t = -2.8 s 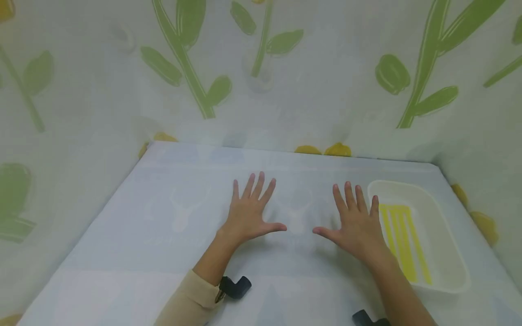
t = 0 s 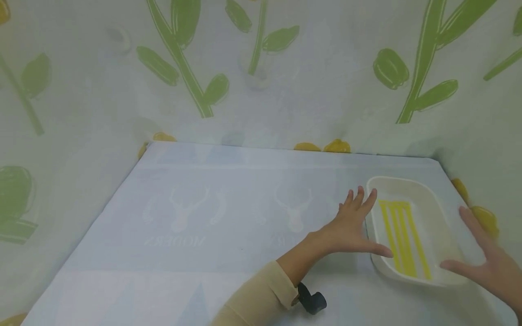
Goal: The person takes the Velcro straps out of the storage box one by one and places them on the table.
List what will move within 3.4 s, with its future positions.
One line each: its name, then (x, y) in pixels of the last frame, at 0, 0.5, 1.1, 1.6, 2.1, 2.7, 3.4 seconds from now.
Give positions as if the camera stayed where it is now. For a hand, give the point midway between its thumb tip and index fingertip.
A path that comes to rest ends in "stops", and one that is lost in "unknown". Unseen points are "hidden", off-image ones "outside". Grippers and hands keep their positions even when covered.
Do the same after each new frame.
white plastic storage box: (414, 231) (414, 231) (416, 232) (414, 231) (407, 228) (398, 225) (384, 221)
left hand: (383, 221) (389, 228) (386, 235) (384, 234) (377, 232) (368, 230) (353, 226)
right hand: (452, 233) (457, 244) (452, 248) (448, 247) (441, 244) (431, 240) (417, 238)

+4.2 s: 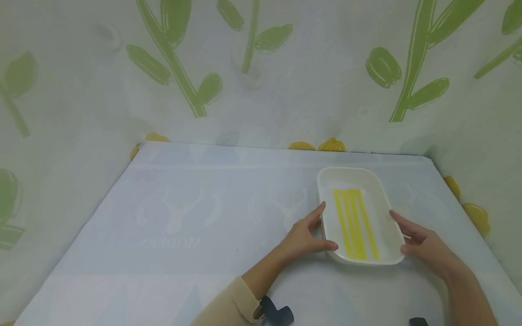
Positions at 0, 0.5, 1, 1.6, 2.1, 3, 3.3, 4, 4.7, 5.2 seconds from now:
white plastic storage box: (360, 216) (346, 213) (336, 213) (322, 215) (310, 216) (297, 217) stops
left hand: (330, 223) (315, 222) (305, 223) unknown
right hand: (391, 230) (375, 226) (364, 225) (350, 227) (339, 228) (326, 233) stops

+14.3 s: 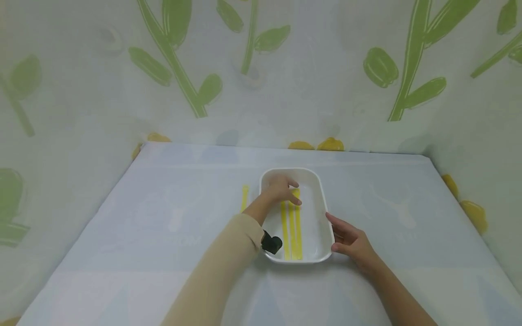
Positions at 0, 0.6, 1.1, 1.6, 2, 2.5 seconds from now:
yellow Velcro strap: (299, 225) (300, 224) (307, 224) (312, 224) (315, 218) (314, 211)
left hand: (298, 196) (300, 198) (307, 199) (309, 201) (313, 192) (313, 182)

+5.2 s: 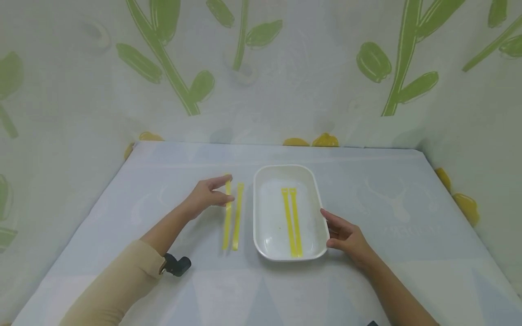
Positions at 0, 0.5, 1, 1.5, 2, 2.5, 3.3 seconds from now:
left hand: (231, 187) (231, 194) (231, 196) (230, 197) (232, 194) (244, 178) (280, 173)

